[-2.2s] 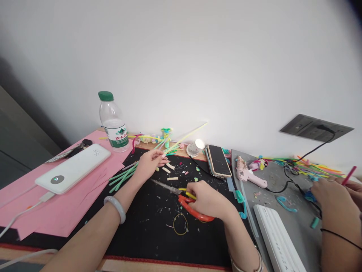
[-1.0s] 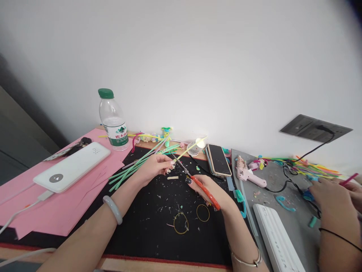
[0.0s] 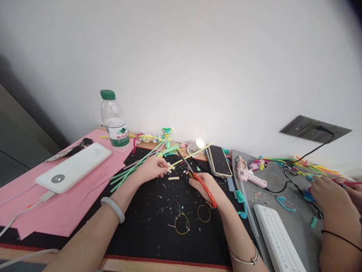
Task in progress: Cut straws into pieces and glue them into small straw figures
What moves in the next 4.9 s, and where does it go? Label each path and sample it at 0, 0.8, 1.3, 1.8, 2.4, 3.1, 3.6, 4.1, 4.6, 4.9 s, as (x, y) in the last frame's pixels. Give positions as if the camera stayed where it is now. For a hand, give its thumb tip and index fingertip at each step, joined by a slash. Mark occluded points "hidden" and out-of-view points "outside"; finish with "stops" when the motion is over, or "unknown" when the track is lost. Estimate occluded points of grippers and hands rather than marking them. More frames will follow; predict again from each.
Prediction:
red and yellow handled scissors: (195, 176) (199, 171) (181, 193) (179, 198) stops
long pale yellow straw: (192, 154) (192, 156) (178, 148) (204, 179) (217, 178) (213, 175) (213, 174) (218, 177) (215, 175) (216, 175)
short folded yellow straw piece: hidden (169, 170) (169, 170) (169, 170) (171, 170) (177, 166) (180, 167) (184, 171) stops
left hand: (173, 170)/(171, 171) (172, 161)/(173, 163) (158, 145)/(157, 144) (172, 152)/(170, 157) (175, 166)/(169, 168) (178, 169)/(177, 166) (181, 168)/(179, 165) (184, 170)/(182, 171) (187, 173)/(186, 166) (186, 171)/(185, 168)
right hand: (190, 184)/(200, 188) (194, 173)/(203, 181) (189, 199)/(193, 193) (189, 177)/(188, 171) (197, 167)/(197, 168) (194, 169)/(194, 169) (195, 168)/(194, 169) (191, 172)/(191, 170) (193, 170)/(194, 171) (193, 171)/(193, 171)

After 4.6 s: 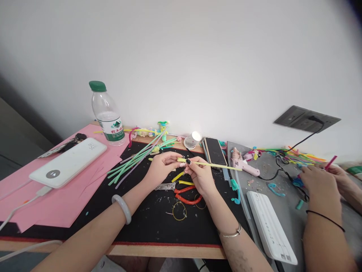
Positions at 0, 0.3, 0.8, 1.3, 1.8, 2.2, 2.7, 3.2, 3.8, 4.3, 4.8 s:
long pale yellow straw: (210, 165) (211, 165) (212, 166) (203, 167) (203, 169) (205, 156) (194, 155) (189, 154) (202, 153) (204, 154) (175, 146)
left hand: (183, 164)/(182, 158) (182, 162)/(181, 160) (185, 165)/(184, 159) (178, 155)/(178, 161) (178, 156)/(178, 159) (185, 167)/(180, 171) (190, 189)/(181, 193) (187, 184)/(179, 189) (186, 175)/(182, 177) (184, 170)/(182, 175) (176, 156)/(174, 157)
right hand: (189, 162)/(190, 162) (189, 162)/(189, 162) (188, 162)/(188, 163) (188, 161)/(186, 163) (187, 162)/(185, 167) (193, 160)/(193, 171) (182, 168)/(184, 179) (184, 167)/(188, 178) (190, 161)/(193, 172) (190, 161)/(192, 172) (188, 168)/(191, 173)

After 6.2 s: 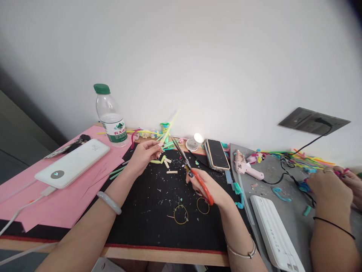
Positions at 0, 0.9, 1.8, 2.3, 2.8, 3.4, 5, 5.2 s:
red and yellow handled scissors: (192, 171) (189, 173) (189, 174) (186, 174) (180, 188) (179, 192) stops
long pale yellow straw: (170, 128) (184, 147) (183, 146) hidden hidden hidden (172, 159) (171, 157)
left hand: (163, 145)/(163, 147) (173, 157)/(171, 160) (172, 157)/(170, 161) (170, 159)/(167, 162) (160, 161)/(157, 164) (167, 153)/(156, 162) (172, 152)/(169, 161) (171, 152)/(169, 160)
right hand: (188, 177)/(193, 184) (184, 176)/(190, 187) (183, 176)/(192, 186) (181, 177)/(195, 185) (189, 191)/(189, 187) (189, 149)/(187, 150) (182, 166)/(176, 162) (181, 166)/(175, 163)

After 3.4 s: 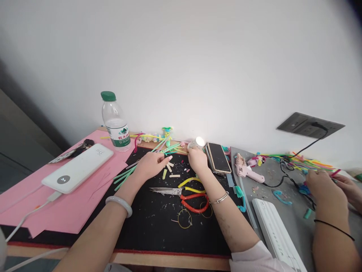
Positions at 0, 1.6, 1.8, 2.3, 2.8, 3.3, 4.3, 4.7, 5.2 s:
long pale yellow straw: hidden (175, 164) (175, 162) (186, 162) (190, 165) (190, 168) (186, 171) (179, 172) (182, 178)
short folded yellow straw piece: hidden (166, 157) (168, 155) (170, 156) (170, 159) (165, 161) (156, 166) stops
left hand: (171, 158)/(159, 166) (175, 157)/(172, 165) (175, 157)/(172, 164) (172, 155)/(171, 162) (175, 161)/(175, 163) (176, 170)/(174, 174) (179, 189)/(169, 188) (181, 198)/(175, 199) (177, 205)/(167, 206)
right hand: (191, 153)/(189, 154) (185, 170)/(180, 166) (184, 170)/(178, 167) (189, 162)/(189, 162) (185, 164)/(184, 167) (190, 166)/(189, 174) (182, 169)/(186, 179) (177, 174)/(181, 184) (175, 182)/(181, 191)

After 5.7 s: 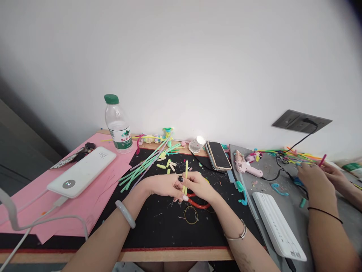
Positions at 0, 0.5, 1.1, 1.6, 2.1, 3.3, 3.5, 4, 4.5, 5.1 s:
long pale yellow straw: (186, 175) (201, 165) (202, 167) (217, 162) (214, 163) (207, 166) (206, 166) (204, 170) (202, 169) (202, 165)
short folded yellow straw piece: hidden hidden hidden hidden hidden (170, 155) (173, 157) (189, 165) stops
left hand: (188, 200)/(179, 202) (192, 174)/(189, 178) (185, 168)/(186, 176) (174, 158)/(175, 160) (168, 156)/(168, 158) (171, 159)/(172, 154) (178, 159)/(175, 157) (188, 164)/(189, 164) stops
right hand: (182, 179)/(182, 188) (196, 163)/(198, 173) (194, 165)/(197, 174) (212, 159)/(213, 167) (208, 159)/(209, 168) (201, 163)/(204, 171) (201, 163)/(201, 171) (196, 165)/(196, 173) (194, 166)/(195, 174) (201, 161)/(195, 165)

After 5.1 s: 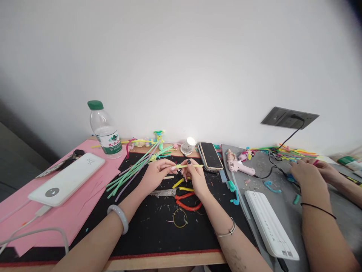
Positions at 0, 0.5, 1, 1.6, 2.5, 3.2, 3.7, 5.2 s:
long pale yellow straw: (189, 165) (190, 167) (190, 165) (187, 168) (189, 168) (189, 168) (179, 169) (190, 165)
left hand: (176, 167)/(176, 166) (178, 174)/(177, 167) (174, 165)/(173, 165) (176, 172)/(176, 175) (178, 169)/(174, 175) (179, 182)/(171, 185) (180, 192)/(171, 196) (176, 172)/(180, 171)
right hand: (188, 162)/(183, 166) (183, 165)/(183, 168) (187, 162)/(186, 166) (180, 166)/(180, 169) (182, 168)/(183, 176) (183, 168)/(185, 178) (174, 176)/(178, 185) (182, 167)/(182, 177)

